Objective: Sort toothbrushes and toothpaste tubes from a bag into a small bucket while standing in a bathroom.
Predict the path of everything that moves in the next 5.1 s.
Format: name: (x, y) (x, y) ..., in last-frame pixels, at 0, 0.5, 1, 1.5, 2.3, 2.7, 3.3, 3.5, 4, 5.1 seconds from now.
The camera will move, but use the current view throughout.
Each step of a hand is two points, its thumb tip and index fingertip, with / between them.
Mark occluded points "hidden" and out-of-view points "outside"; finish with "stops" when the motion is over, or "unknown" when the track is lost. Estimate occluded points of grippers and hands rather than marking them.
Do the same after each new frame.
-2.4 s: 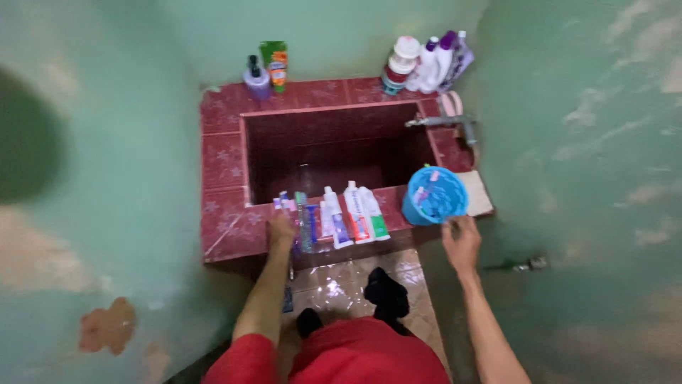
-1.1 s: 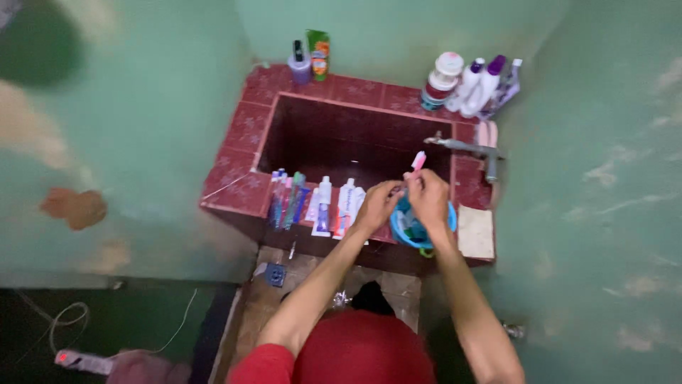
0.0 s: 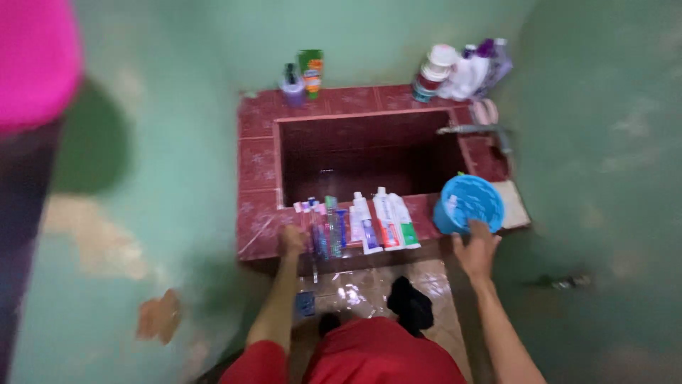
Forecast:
small white and green toothpaste tube: hidden hidden hidden (438, 213) (490, 183) (449, 197) (387, 222) (376, 230) (347, 224) (404, 218)
small white and green toothpaste tube: hidden hidden hidden (444, 209) (505, 175) (460, 191) (411, 212) (398, 223) (375, 224) hidden
left hand: (312, 231)/(305, 235) (345, 211)/(344, 209) (453, 212)/(450, 207) (454, 214)/(448, 211) (493, 195)/(488, 185) (456, 202)/(454, 196) (404, 220)/(399, 215) (376, 229)/(372, 223) (347, 231)/(341, 228) (411, 211)/(402, 214)
right hand: (455, 234)/(470, 219) (485, 210)/(486, 202) (452, 218)/(463, 208) (440, 221)/(444, 209) (497, 184)/(497, 178) (478, 198)/(474, 195) (416, 209)/(413, 209) (402, 220)/(402, 220) (380, 225)/(380, 225) (479, 201)/(474, 200)

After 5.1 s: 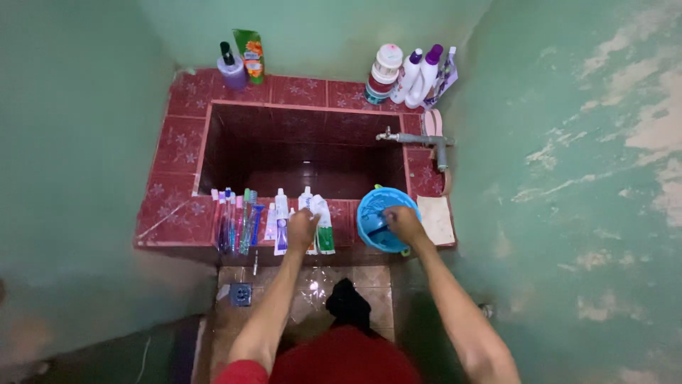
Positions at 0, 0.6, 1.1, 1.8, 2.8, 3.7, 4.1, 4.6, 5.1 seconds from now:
small blue bucket with green handle: (387, 219) (387, 219) (387, 219) (387, 219) (389, 225) (408, 301) (407, 311) (415, 311) (418, 299)
small white and green toothpaste tube: (313, 221) (302, 230) stops
blue disposable razor: (378, 230) (378, 215) (378, 199) (245, 222) hidden hidden hidden hidden hidden
small metal tap's red lever handle: (477, 311) (477, 311) (477, 311) (477, 311) (477, 311) (463, 321) (457, 321) (458, 311) (460, 308)
left hand: (321, 215)/(312, 217) (361, 222)/(356, 228) (362, 214)/(363, 206) (249, 225)/(245, 223) (262, 216)/(261, 217) (386, 296)/(386, 277) (388, 300)/(391, 284) (395, 300)/(402, 288) (396, 293)/(402, 268)
right hand: (388, 213)/(385, 212) (374, 224)/(371, 222) (372, 205)/(378, 208) (299, 237)/(302, 223) (398, 240)/(403, 245) (463, 329)/(483, 322) (461, 324)/(468, 318) (452, 324)/(455, 311) (386, 314)/(419, 308)

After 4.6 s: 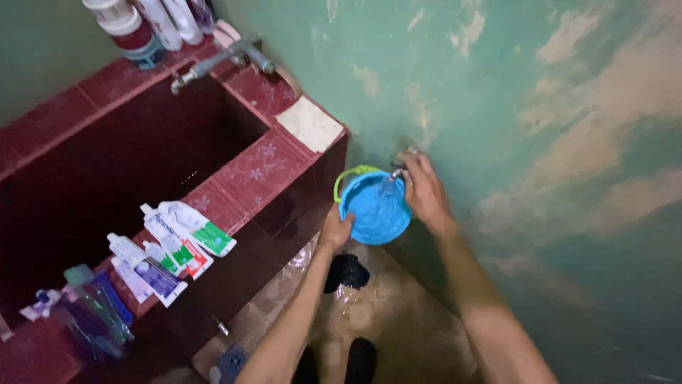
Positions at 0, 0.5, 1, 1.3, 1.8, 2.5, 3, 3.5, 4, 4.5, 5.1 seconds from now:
small blue bucket with green handle: (375, 207) (365, 193) (370, 195) (369, 197) (393, 215) (369, 205) (370, 211) (384, 214) (397, 211) (381, 202) (362, 196)
left hand: (351, 216)/(349, 201) (344, 210)/(327, 183) (344, 202)/(338, 187) (349, 207)/(343, 205) (375, 195)/(362, 190) (357, 216)/(341, 201) (342, 205)/(341, 212) (358, 210)/(354, 195) (381, 199)/(366, 190) (351, 193)/(349, 191) (369, 228)/(340, 185)
right hand: (406, 179)/(398, 165) (353, 235)/(374, 201) (368, 231)/(362, 219) (394, 226)/(393, 222) (416, 236)/(450, 213) (397, 201)/(397, 195) (398, 201)/(402, 193) (389, 240)/(406, 231) (393, 236)/(401, 243) (404, 217)/(412, 210) (390, 198)/(387, 191)

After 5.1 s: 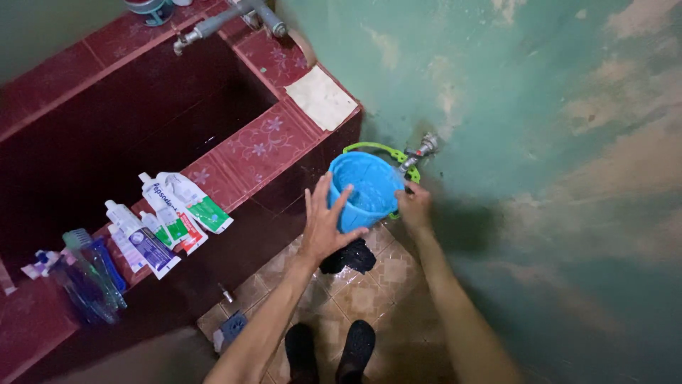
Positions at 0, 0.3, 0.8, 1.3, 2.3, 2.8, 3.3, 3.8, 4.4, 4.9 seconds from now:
small blue bucket with green handle: (365, 190) (370, 205) (374, 197) (380, 188) (380, 194) (380, 193) (384, 196) (374, 205) (370, 189) (376, 201)
left hand: (366, 228)/(339, 179) (369, 222)/(359, 210) (338, 184)/(339, 197) (358, 183)/(350, 186) (357, 174)/(352, 192) (335, 171)/(346, 171) (344, 183)/(352, 185) (356, 178)/(350, 190) (356, 169)/(341, 189) (365, 177)/(362, 175)
right hand: (398, 193)/(396, 184) (404, 182)/(408, 175) (415, 198)/(418, 188) (416, 186)/(430, 176) (416, 189)/(394, 183) (389, 227)/(422, 180) (411, 198)/(418, 191) (378, 232)/(396, 207) (379, 168)/(384, 159) (374, 215)/(397, 185)

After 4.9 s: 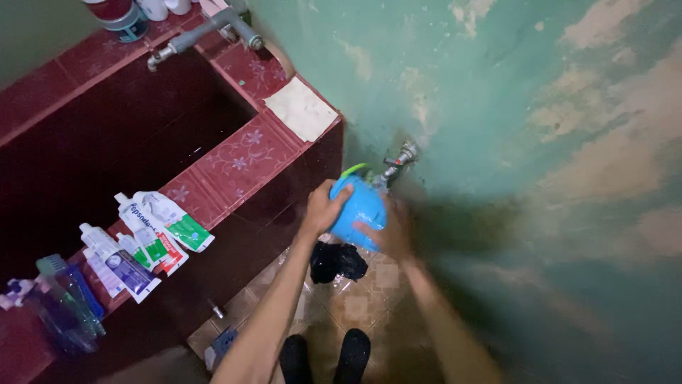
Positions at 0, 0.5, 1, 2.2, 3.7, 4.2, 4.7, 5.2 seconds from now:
small blue bucket with green handle: (358, 212) (366, 223) (366, 227) (367, 216) (365, 205) (367, 224) (356, 213) (350, 208)
left hand: (345, 189)/(342, 186) (357, 192)/(346, 202) (353, 210)/(344, 187) (358, 187)/(350, 201) (339, 215)/(336, 203) (329, 194)/(317, 191) (328, 207)/(328, 202) (320, 206)/(318, 203)
right hand: (356, 227)/(379, 194) (370, 187)/(374, 183) (368, 234)/(377, 213) (364, 248)/(384, 214) (368, 246)/(400, 219) (392, 230)/(393, 217) (390, 194)/(411, 183) (385, 161)/(403, 163)

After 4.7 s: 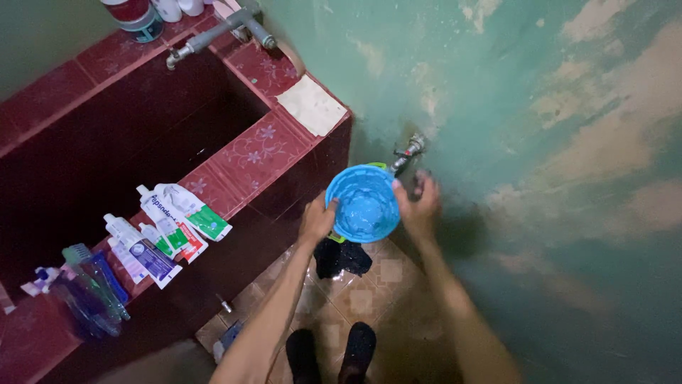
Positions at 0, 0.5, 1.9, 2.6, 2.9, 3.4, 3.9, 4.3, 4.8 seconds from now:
small blue bucket with green handle: (363, 204) (357, 199) (355, 203) (350, 204) (339, 215) (342, 234) (327, 216) (315, 182) (260, 154)
left hand: (336, 198)/(336, 194) (328, 198)/(325, 195) (315, 197)/(323, 198) (330, 211)/(311, 202) (305, 233)/(292, 226) (309, 251)/(270, 228) (299, 242)/(290, 244) (266, 219)/(264, 216) (193, 226)/(198, 226)
right hand: (397, 185)/(418, 174) (393, 152)/(410, 155) (393, 203)/(380, 199) (352, 250)/(357, 239) (377, 232)/(398, 208) (379, 234)/(376, 231) (363, 221)/(363, 220) (347, 189)/(347, 189) (291, 159)/(296, 159)

